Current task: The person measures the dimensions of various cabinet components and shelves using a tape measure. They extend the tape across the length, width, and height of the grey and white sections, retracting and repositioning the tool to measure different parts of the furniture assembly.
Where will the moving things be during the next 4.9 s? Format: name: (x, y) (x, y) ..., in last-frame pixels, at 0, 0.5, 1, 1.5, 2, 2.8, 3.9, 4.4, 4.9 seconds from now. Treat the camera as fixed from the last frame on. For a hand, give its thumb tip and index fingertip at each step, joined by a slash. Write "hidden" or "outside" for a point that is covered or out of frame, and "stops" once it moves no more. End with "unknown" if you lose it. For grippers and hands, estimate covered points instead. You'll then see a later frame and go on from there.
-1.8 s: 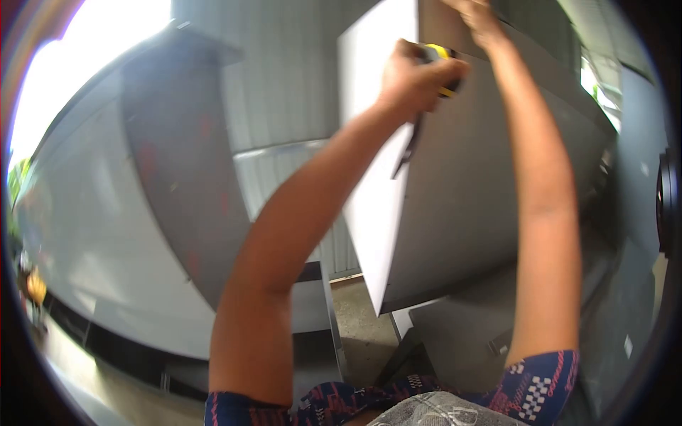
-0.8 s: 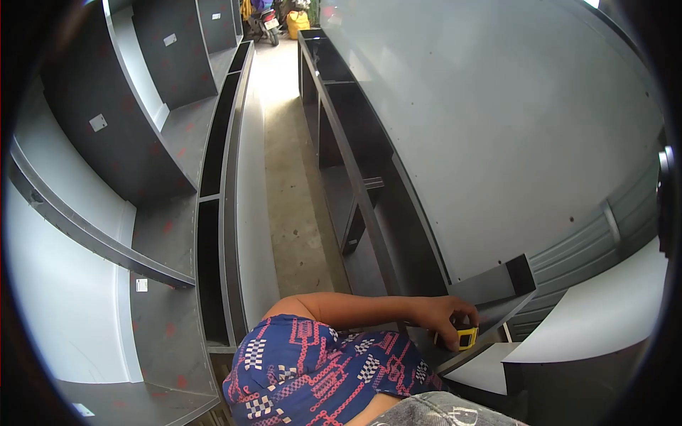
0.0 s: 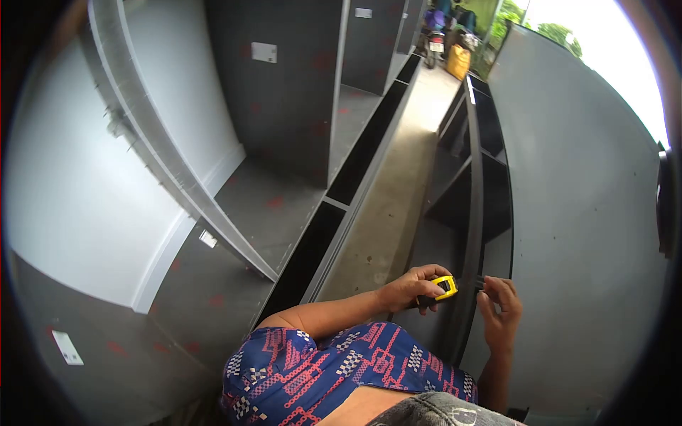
yellow and black tape measure: (441, 288) (374, 288) (325, 342) (261, 388) (238, 387) hidden hidden hidden outside
left hand: (441, 293)/(453, 280) (386, 303)/(371, 275) (345, 357)/(322, 329) (277, 394)/(250, 377) (256, 392)/(221, 372) outside unknown
right hand: (484, 299)/(491, 280) (388, 280)/(381, 275) (338, 322)/(336, 321) (268, 380)/(269, 373) (234, 380)/(233, 371) unknown

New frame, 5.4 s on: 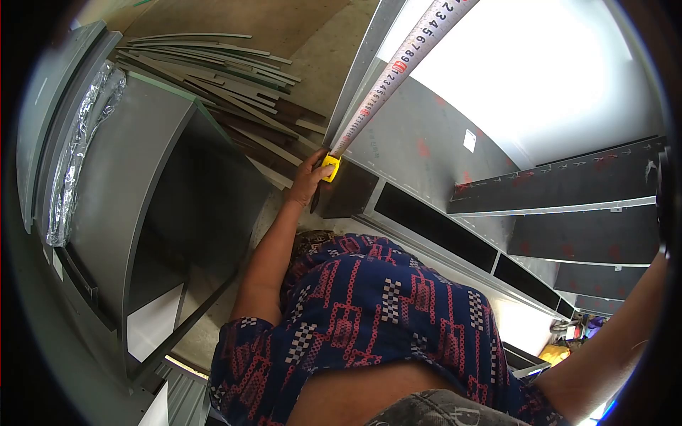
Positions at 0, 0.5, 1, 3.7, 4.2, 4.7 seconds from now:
yellow and black tape measure: (329, 168) (333, 178) (338, 190) hidden (524, 233) (444, 243)

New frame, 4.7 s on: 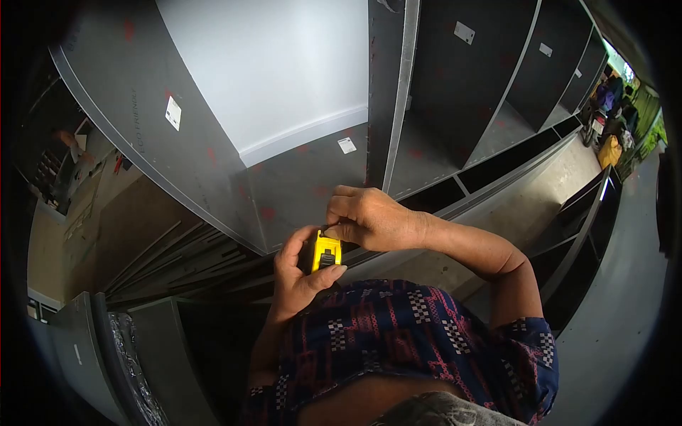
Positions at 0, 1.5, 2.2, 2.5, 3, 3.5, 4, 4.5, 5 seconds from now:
yellow and black tape measure: (324, 255) (331, 280) (287, 268) (291, 261) (290, 264) (294, 268) (255, 288) (243, 277) (240, 274)
left hand: (343, 268)/(324, 232) (339, 288)/(334, 263) (284, 278)/(281, 254) (289, 272)/(288, 246) (290, 271)/(287, 249) (297, 275)/(291, 252) (259, 294)/(247, 274) (244, 282)/(234, 265) (239, 278)/(231, 262)
right hand: (335, 236)/(338, 224) (343, 270)/(353, 267) (454, 193)/(456, 190) (455, 178)/(456, 179) (444, 180)/(446, 179) (446, 181)/(447, 178) (449, 179)/(449, 176) (455, 178)/(455, 175) (456, 178)/(457, 174)

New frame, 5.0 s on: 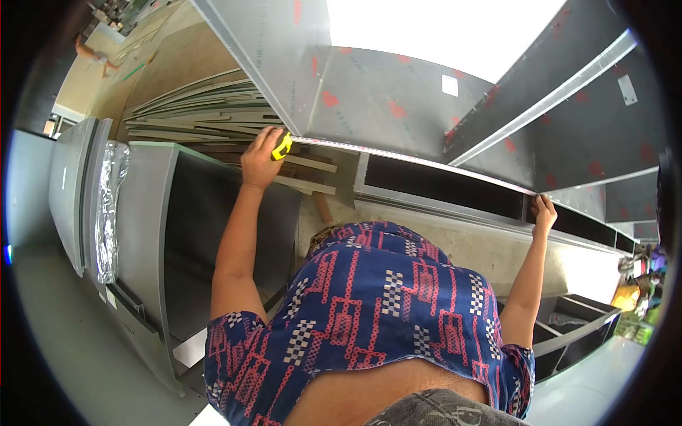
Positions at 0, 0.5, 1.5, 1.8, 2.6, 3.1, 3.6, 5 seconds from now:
yellow and black tape measure: (281, 147) (286, 149) (291, 147) (291, 151) (386, 193) (410, 201) (402, 190) (329, 167)
left hand: (279, 152)/(280, 129) (287, 154)/(286, 131) (283, 151)/(284, 128) (282, 159)/(282, 133) (380, 204)/(386, 177) (408, 213)/(417, 190) (406, 201)/(416, 180) (329, 177)/(334, 155)
right hand: (538, 196)/(539, 193) (538, 196)/(540, 193) (538, 195)/(537, 191) (537, 195)/(539, 191) (525, 196)/(526, 196) (499, 210)/(500, 207) (518, 208)/(517, 207) (519, 211)/(518, 214)

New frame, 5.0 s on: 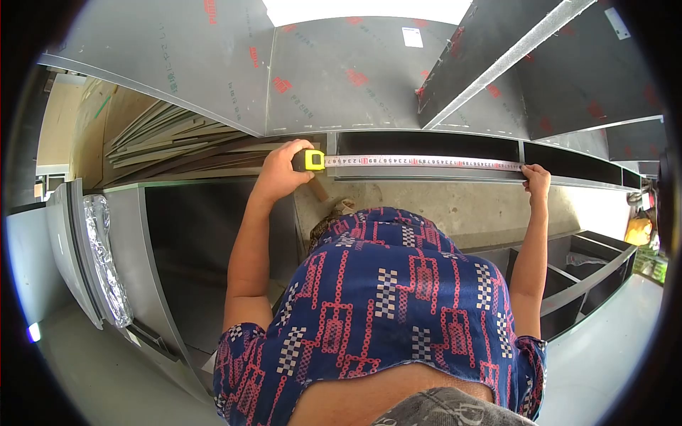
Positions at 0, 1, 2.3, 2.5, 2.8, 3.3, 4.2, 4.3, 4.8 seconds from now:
yellow and black tape measure: (309, 161) (316, 155) (328, 153) (331, 153) (335, 152) (337, 151) (330, 152) (329, 151) (376, 168)
left hand: (310, 175)/(309, 150) (318, 167)/(320, 144) (315, 167)/(314, 147) (315, 166)/(314, 146) (315, 167)/(313, 146) (317, 167)/(314, 145) (316, 167)/(312, 146) (315, 167)/(312, 146) (361, 184)/(359, 162)

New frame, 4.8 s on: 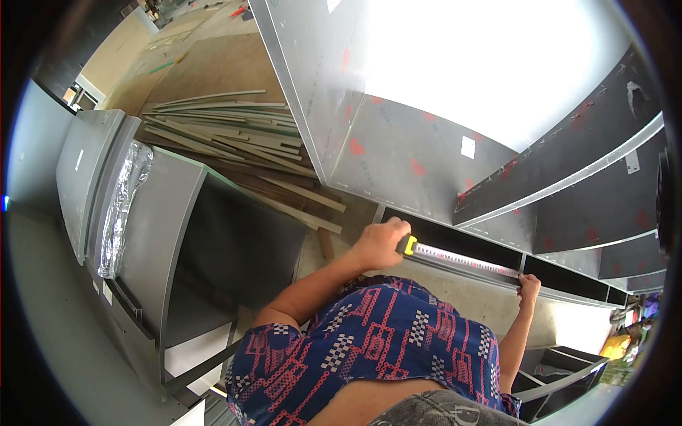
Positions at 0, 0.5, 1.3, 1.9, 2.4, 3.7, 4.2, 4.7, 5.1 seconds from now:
yellow and black tape measure: (406, 245) (433, 255) (436, 255) (437, 261) (421, 247) (419, 253) (428, 254) stops
left hand: (401, 252)/(406, 235) (428, 268)/(434, 248) (433, 268)/(437, 246) (435, 274)/(440, 251) (420, 260)/(423, 237) (417, 266)/(427, 243) (426, 271)/(435, 247) (429, 271)/(437, 248) (427, 265)/(434, 244)
right hand: (521, 274)/(519, 279) (510, 269)/(511, 274) (497, 263)/(498, 264) (449, 266)/(448, 265) (458, 275)/(453, 276) (435, 256)/(431, 257) (444, 255)/(439, 259) (442, 259)/(444, 262) (468, 265)/(478, 264)

